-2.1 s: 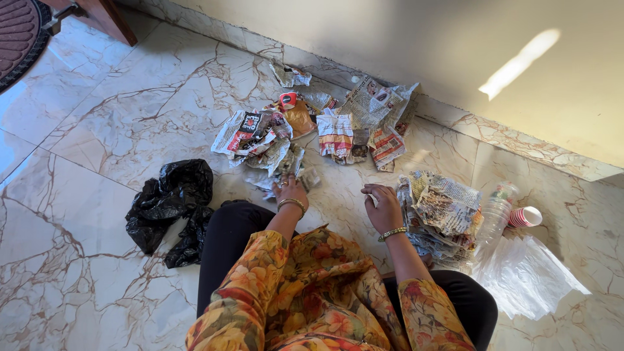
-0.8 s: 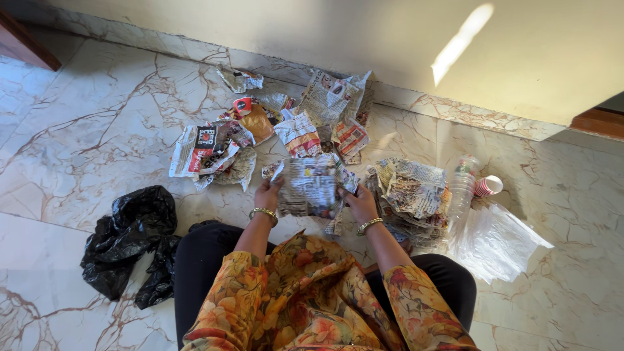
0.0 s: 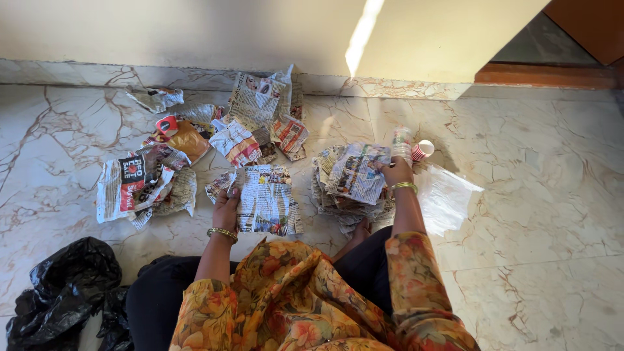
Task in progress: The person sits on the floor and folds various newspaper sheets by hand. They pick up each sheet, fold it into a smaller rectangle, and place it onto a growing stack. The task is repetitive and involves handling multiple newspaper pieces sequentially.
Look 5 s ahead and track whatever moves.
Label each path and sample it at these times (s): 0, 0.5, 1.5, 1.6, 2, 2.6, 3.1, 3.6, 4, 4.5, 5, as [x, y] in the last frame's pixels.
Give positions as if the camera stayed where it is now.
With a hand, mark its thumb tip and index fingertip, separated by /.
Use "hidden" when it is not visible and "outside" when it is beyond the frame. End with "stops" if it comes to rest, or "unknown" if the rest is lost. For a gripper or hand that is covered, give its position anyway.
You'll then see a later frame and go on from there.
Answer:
newspaper piece with yellow dot: [265, 200] [270, 200] [281, 193] [278, 194] [270, 205] [268, 214] [274, 189] [257, 223] [263, 214] stops
small crumpled newspaper scrap: [221, 185] [222, 185] [227, 185] [226, 185] [221, 186] [221, 187] [222, 190] [225, 180] [271, 198] [271, 193] [271, 188]
left hand: [236, 190]/[238, 189] [238, 190]/[241, 190] [246, 190]/[249, 189] [245, 190]/[246, 190] [236, 192]/[237, 193] [241, 196]/[242, 196] [224, 194]/[195, 202] [230, 193]/[225, 197] [273, 212]/[262, 206] [250, 195]/[243, 200] [244, 196]/[240, 198]
right hand: [380, 165]/[391, 158] [338, 171]/[353, 154] [330, 180]/[352, 164] [330, 179]/[352, 163] [335, 166]/[363, 149] [285, 200]/[294, 193] [301, 181]/[309, 180] [277, 206]/[283, 187] [283, 197]/[292, 193] [290, 185]/[289, 192] [285, 201]/[281, 191]

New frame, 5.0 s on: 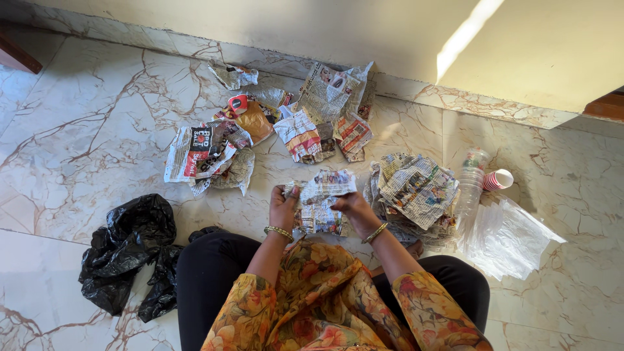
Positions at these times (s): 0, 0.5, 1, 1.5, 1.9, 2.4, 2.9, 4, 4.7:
small crumpled newspaper scrap: [325, 185] [334, 192] [329, 189] [314, 186] [305, 187] [297, 184] [307, 185] [318, 179] [361, 175]
left hand: [296, 188]/[292, 189] [307, 191]/[307, 195] [304, 189]/[306, 189] [301, 187]/[302, 187] [291, 185]/[292, 187] [285, 184]/[285, 185] [292, 186]/[291, 185] [322, 200]/[318, 207] [303, 188]/[301, 192]
right hand: [336, 202]/[333, 191] [331, 201]/[334, 193] [340, 195]/[342, 188] [345, 187]/[345, 187] [332, 198]/[324, 198] [339, 194]/[328, 192] [332, 199]/[333, 193] [332, 196]/[332, 193] [374, 173]/[371, 172]

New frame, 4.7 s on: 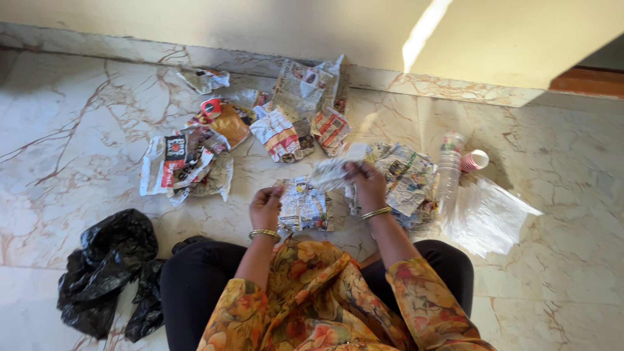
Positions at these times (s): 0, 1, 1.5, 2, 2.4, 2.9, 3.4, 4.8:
newspaper piece with yellow dot: [304, 205] [298, 203] [292, 201] [291, 182] [289, 181] [304, 177] [418, 150] [393, 170]
small crumpled newspaper scrap: [337, 168] [399, 170] [399, 170] [399, 170] [399, 170] [399, 170] hidden hidden
narrow newspaper text strip: hidden hidden hidden [325, 206] [325, 206] [325, 206] [325, 206] [316, 195]
left hand: [281, 187]/[279, 192] [284, 199]/[270, 193] [282, 200]/[270, 198] [265, 191]/[260, 185] [265, 188]/[253, 179] [267, 186]/[259, 180] stops
right hand: [349, 164]/[346, 163] [344, 191]/[345, 179] [310, 207]/[314, 199] [319, 184]/[317, 178] [317, 185]/[319, 173] [328, 175]/[329, 171] [439, 146]/[441, 138] [325, 223]/[330, 206]

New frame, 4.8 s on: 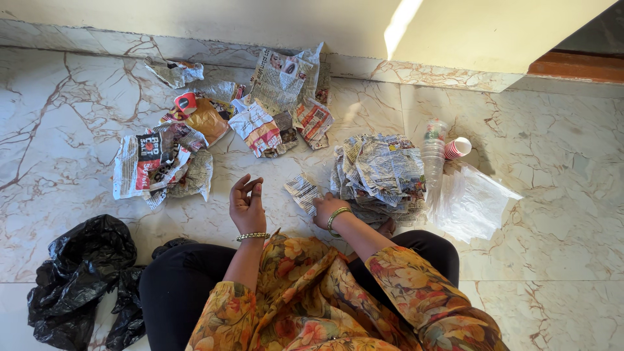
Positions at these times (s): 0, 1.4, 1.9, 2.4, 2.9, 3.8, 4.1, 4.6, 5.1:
narrow newspaper text strip: [304, 192] [261, 185] [284, 191] [276, 182] [332, 148] [385, 162] stops
left hand: [258, 185]/[249, 177] [264, 188]/[269, 191] [287, 200]/[285, 197] [255, 187]/[258, 187] [286, 195]/[276, 183] [292, 198]/[282, 186] stops
right hand: [313, 220]/[318, 203] [285, 207]/[287, 194] [293, 183]/[296, 181] [295, 179]/[302, 184] [362, 144]/[361, 140] [410, 164]/[414, 161] [415, 159]/[423, 153] [335, 157]/[337, 154] [273, 171]/[274, 151]

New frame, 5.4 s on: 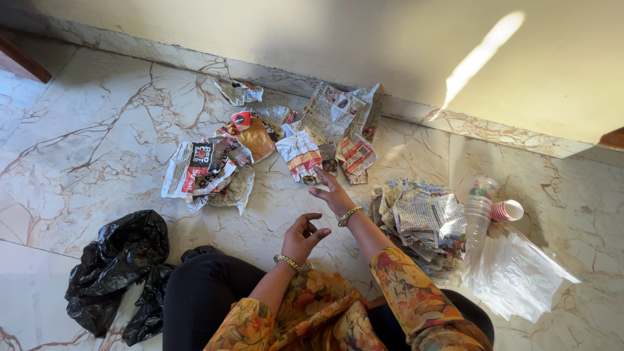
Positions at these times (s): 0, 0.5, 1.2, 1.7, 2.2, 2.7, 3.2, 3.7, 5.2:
newspaper piece with red and orange bands: [299, 154] [302, 155] [330, 213] [330, 216] [307, 216] [319, 227] [322, 231] [437, 212] [414, 229]
left hand: [328, 231]/[320, 218] [302, 219]/[311, 205] [322, 227]/[323, 227] [304, 214]/[302, 218] [276, 211]/[281, 213] [296, 214]/[296, 215] [298, 213]/[298, 216] [303, 214]/[304, 217] [303, 215]/[306, 217]
right hand: [310, 191]/[314, 169] [317, 189]/[312, 172] [351, 233]/[353, 217] [349, 224]/[350, 220] [331, 236]/[334, 236] [332, 232]/[335, 228] [341, 223]/[340, 228] [462, 212]/[465, 227] [375, 242]/[412, 217]

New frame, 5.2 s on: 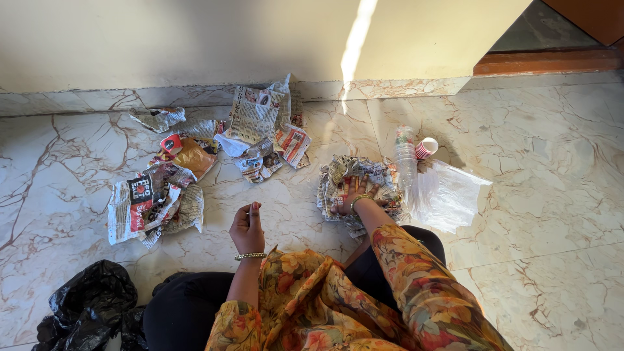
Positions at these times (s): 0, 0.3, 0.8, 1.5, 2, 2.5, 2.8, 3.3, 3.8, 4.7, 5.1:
folded newspaper piece with red-bordered advert: [292, 144] [292, 144] [292, 144] [292, 144] [292, 144] [292, 144] [286, 147] [273, 176] [279, 201] [261, 215] [292, 232]
left hand: [255, 206]/[259, 208] [255, 206]/[260, 208] [255, 206]/[259, 209] [253, 206]/[259, 209] [257, 206]/[261, 208] [257, 205]/[262, 208] [257, 205]/[262, 209] [280, 214]/[258, 201] [273, 219]/[267, 213] [255, 228]/[253, 224] [281, 241]/[279, 229]
right hand: [331, 211]/[354, 178] [328, 214]/[354, 177] [329, 206]/[362, 167] [299, 203]/[304, 173] [272, 202]/[285, 174] [275, 179]/[286, 163] [270, 181]/[280, 164] [273, 230]/[270, 208] [285, 253]/[277, 231] [300, 194]/[298, 178] [307, 207]/[306, 204]

